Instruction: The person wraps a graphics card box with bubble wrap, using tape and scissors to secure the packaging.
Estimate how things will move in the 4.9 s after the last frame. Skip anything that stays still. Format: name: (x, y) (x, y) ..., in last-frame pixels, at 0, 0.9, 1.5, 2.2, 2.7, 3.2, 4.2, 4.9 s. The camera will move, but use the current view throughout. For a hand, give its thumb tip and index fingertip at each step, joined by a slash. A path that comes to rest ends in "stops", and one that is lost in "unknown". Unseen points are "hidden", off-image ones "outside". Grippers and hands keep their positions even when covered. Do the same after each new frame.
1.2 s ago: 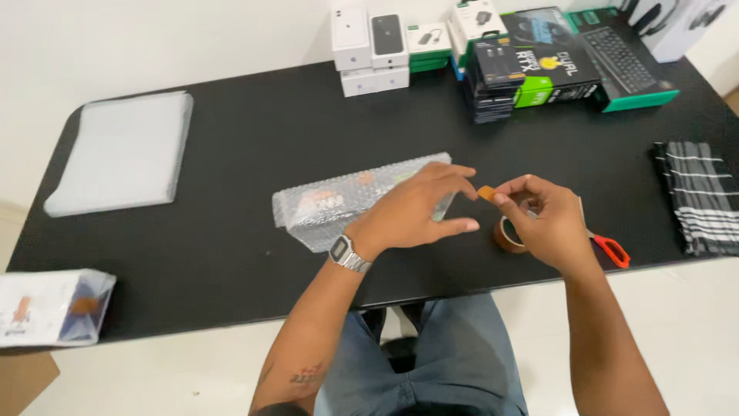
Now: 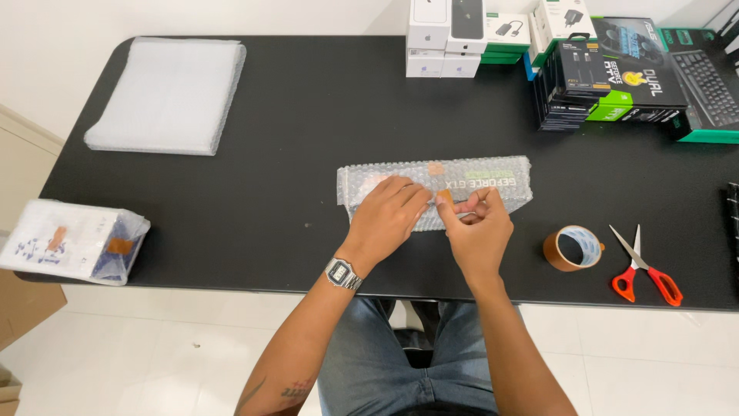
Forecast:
bubble-wrapped graphics card box: (434, 192) (434, 192) (435, 194) (436, 195) (439, 168) (448, 181) (425, 133) (455, 211)
small piece of brown tape: (445, 196) (442, 203) (443, 199) (441, 199) hidden hidden hidden (398, 216)
left hand: (427, 206)/(429, 197) (421, 208)/(438, 196) (421, 210)/(439, 196) (328, 163)/(320, 162) (318, 179)/(337, 178) (356, 170)/(354, 151) (395, 218)/(367, 163) (379, 225)/(324, 189)
right hand: (439, 202)/(466, 211) (439, 214)/(466, 225) (437, 210)/(465, 225) (546, 162)/(537, 177) (574, 189)/(539, 174) (508, 206)/(523, 179) (526, 226)/(484, 211) (508, 222)/(509, 189)

